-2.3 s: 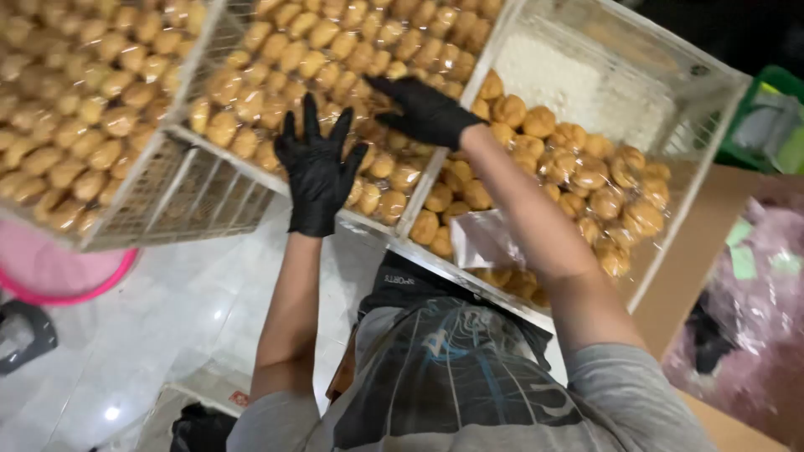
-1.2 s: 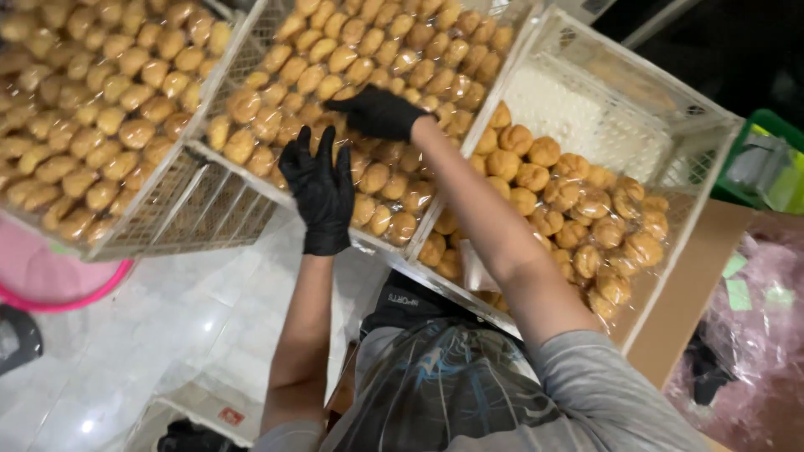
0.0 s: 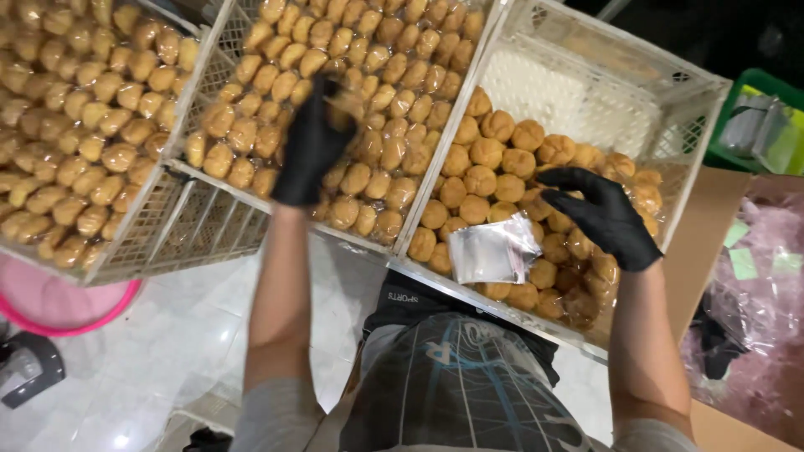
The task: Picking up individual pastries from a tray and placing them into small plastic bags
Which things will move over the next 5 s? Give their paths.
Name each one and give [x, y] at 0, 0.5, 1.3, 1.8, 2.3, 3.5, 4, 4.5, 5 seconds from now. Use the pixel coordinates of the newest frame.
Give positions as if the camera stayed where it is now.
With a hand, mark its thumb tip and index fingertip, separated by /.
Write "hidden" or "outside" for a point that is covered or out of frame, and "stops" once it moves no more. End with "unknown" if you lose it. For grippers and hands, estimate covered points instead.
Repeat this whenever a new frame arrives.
bagged pastry: [343, 108] [294, 113] hidden hidden hidden hidden hidden hidden hidden
bagged pastry: hidden [579, 180] [572, 174] [336, 88] [280, 97] hidden hidden hidden hidden
bagged pastry: hidden hidden hidden hidden [602, 207] [364, 95] [254, 92] hidden hidden
left hand: [361, 118]/[331, 79] [299, 127]/[308, 103] [544, 206]/[551, 153] [354, 90]/[333, 43] [288, 104]/[291, 87] [370, 113]/[352, 94] [258, 97]/[266, 77] [285, 101]/[266, 55] [417, 124]/[306, 79]
right hand: [540, 196]/[537, 174] [599, 206]/[588, 190] [574, 181]/[579, 155] [598, 231]/[588, 209] [627, 219]/[620, 204] [632, 243]/[636, 217] [657, 259]/[654, 243] [658, 255]/[654, 240] [631, 228]/[659, 210]

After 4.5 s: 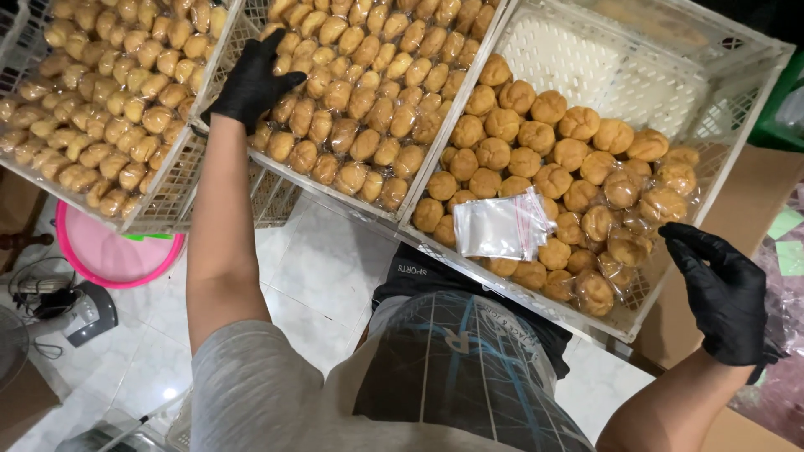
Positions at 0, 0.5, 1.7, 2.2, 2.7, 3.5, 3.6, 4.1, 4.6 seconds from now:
bagged pastry: [662, 206] [662, 206] [533, 156] [259, 50] hidden hidden hidden hidden hidden
bagged pastry: hidden hidden hidden [645, 204] [645, 204] [507, 182] [472, 137] [441, 76] hidden
left hand: [302, 75]/[286, 29] [420, 95]/[301, 43] [518, 162]/[504, 143] [272, 55]/[263, 44] [272, 59]/[269, 31] [538, 198]/[530, 129] [494, 150]/[485, 90] [466, 82]/[468, 59] [446, 110]/[447, 84]
right hand: [676, 246]/[674, 230] [651, 216]/[685, 198] [587, 205]/[564, 170] [653, 244]/[643, 222] [665, 200]/[688, 187] [601, 214]/[606, 203] [632, 227]/[650, 206] [726, 283]/[748, 243] [670, 235]/[673, 226]

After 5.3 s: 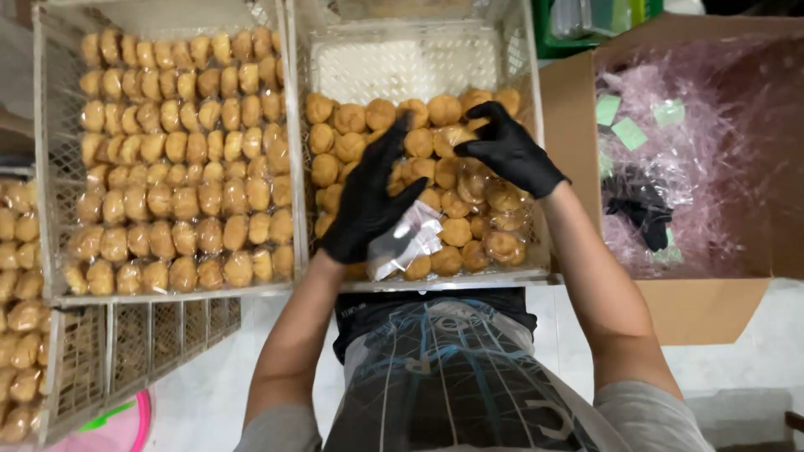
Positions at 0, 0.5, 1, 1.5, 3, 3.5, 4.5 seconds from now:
bagged pastry: [457, 137] [260, 137] [262, 141] [258, 160] [258, 160] hidden hidden
bagged pastry: [502, 161] [502, 161] [502, 161] [491, 159] [229, 167] hidden hidden
bagged pastry: hidden hidden [501, 195] hidden [496, 194] [303, 158] [250, 145]
left hand: [430, 178]/[419, 135] [285, 137]/[238, 89] [266, 157]/[257, 139] [449, 211]/[445, 184] [419, 205]/[411, 151] [323, 180]/[303, 145] [278, 132]/[182, 86]
right hand: [455, 149]/[465, 113] [480, 210]/[475, 150] [524, 158]/[570, 107] [492, 168]/[518, 133] [502, 189]/[507, 159] [491, 203]/[476, 183] [486, 194]/[488, 176]

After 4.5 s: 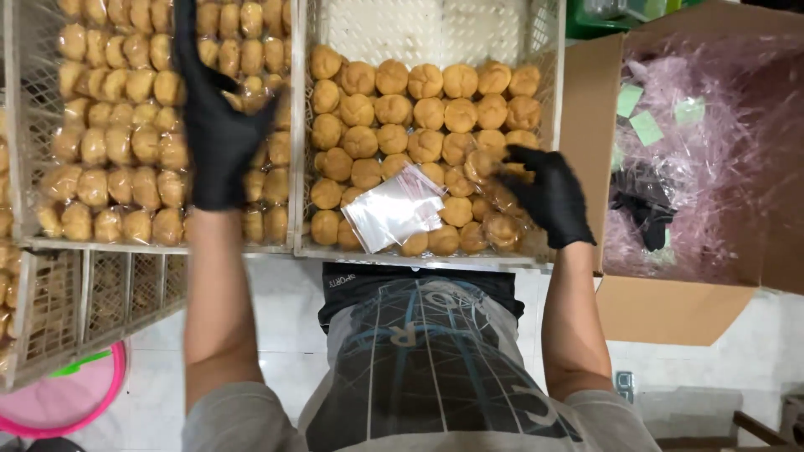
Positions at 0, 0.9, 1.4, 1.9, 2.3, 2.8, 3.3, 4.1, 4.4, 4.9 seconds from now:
bagged pastry: [485, 164] [167, 94] [171, 96] hidden hidden hidden hidden hidden hidden hidden
bagged pastry: hidden [507, 203] [509, 183] [428, 179] [128, 90] [144, 98] hidden hidden hidden hidden
bagged pastry: [502, 230] [502, 230] [502, 230] [502, 230] [502, 230] [502, 230] [491, 216] [109, 96] [104, 96] hidden
left hand: [287, 82]/[184, 13] [188, 103]/[166, 86] [176, 108]/[168, 86] [430, 199]/[411, 160] [149, 100]/[115, 67] [196, 97]/[182, 73] [454, 236]/[445, 184] [129, 104]/[98, 62] [106, 98]/[99, 73] [263, 123]/[256, 114]
right hand: [499, 175]/[502, 157] [495, 209]/[501, 181] [498, 202]/[517, 155] [453, 188]/[467, 136] [517, 194]/[516, 173] [496, 212]/[505, 188] [470, 243]/[486, 175] [507, 220]/[505, 189] [512, 218]/[509, 191] [491, 165]/[494, 142]

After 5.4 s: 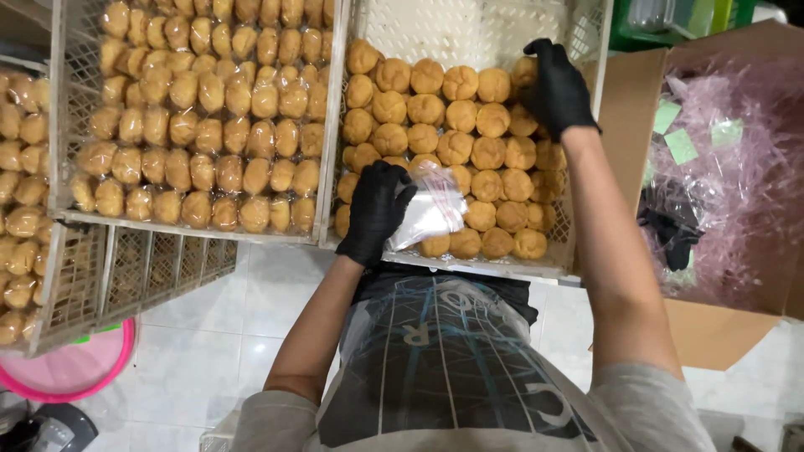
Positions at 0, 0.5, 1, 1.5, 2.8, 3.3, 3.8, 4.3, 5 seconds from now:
stack of clear plastic bags: [427, 207] [419, 206] [411, 215] [440, 209] [399, 204] stops
round golden pastry: [526, 73] [448, 201] [442, 198] [470, 179] [476, 227] [484, 213] [487, 222] [504, 246] [506, 248]
small clear plastic bag: hidden hidden hidden [439, 197] [468, 226] [477, 216] [480, 222] [498, 240] [507, 238]
left hand: [413, 187]/[406, 179] [411, 177]/[411, 164] [416, 184]/[408, 171] [428, 204]/[429, 191] [499, 242]/[510, 213] [503, 211]/[500, 184] [517, 234]/[514, 195] [527, 235]/[530, 192] [526, 236]/[535, 202]
right hand: [515, 97]/[526, 50] [441, 220]/[438, 181] [429, 217]/[436, 168] [456, 178]/[492, 158] [509, 225]/[514, 234] [518, 210]/[520, 223] [530, 228]/[523, 233] [516, 212]/[540, 200] [589, 186]/[604, 176]

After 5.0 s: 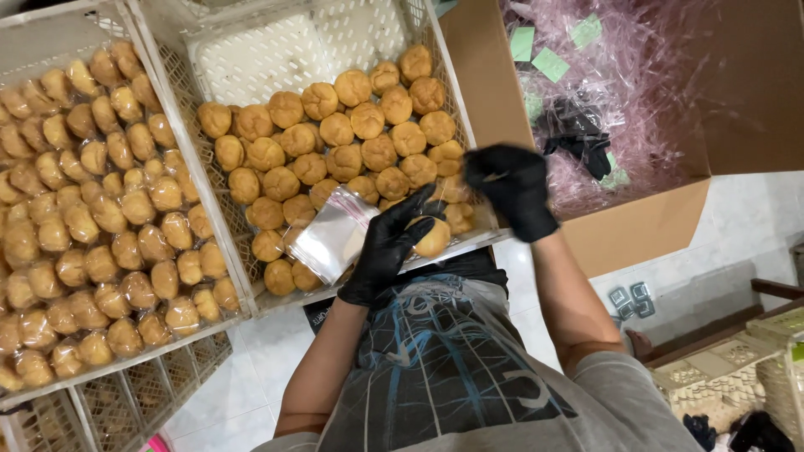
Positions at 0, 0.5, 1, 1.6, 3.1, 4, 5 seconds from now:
stack of clear plastic bags: [332, 236] [332, 236] [332, 236] [332, 236] [348, 226] [337, 234] [302, 258]
round golden pastry: [431, 236] [396, 218] [402, 217] [381, 228] [450, 215] hidden hidden
round golden pastry: [416, 63] [416, 63] [416, 63] [416, 63] [410, 55] [370, 183] [383, 230]
small clear plastic bag: [433, 223] [394, 204] [400, 212] [380, 224] [449, 213] hidden hidden
small clear plastic bag: hidden hidden hidden hidden hidden [343, 216] [386, 228]
left hand: [434, 222]/[427, 188] [384, 205]/[374, 168] [387, 204]/[387, 180] [359, 217]/[359, 203] [329, 228]/[309, 217] [343, 217]/[324, 202] [403, 239]/[381, 212]
right hand: [467, 151]/[476, 134] [660, 56]/[662, 65] [408, 214]/[412, 182] [377, 234]/[365, 184] [391, 66]/[383, 43] [359, 171]/[378, 148] [405, 222]/[398, 210]

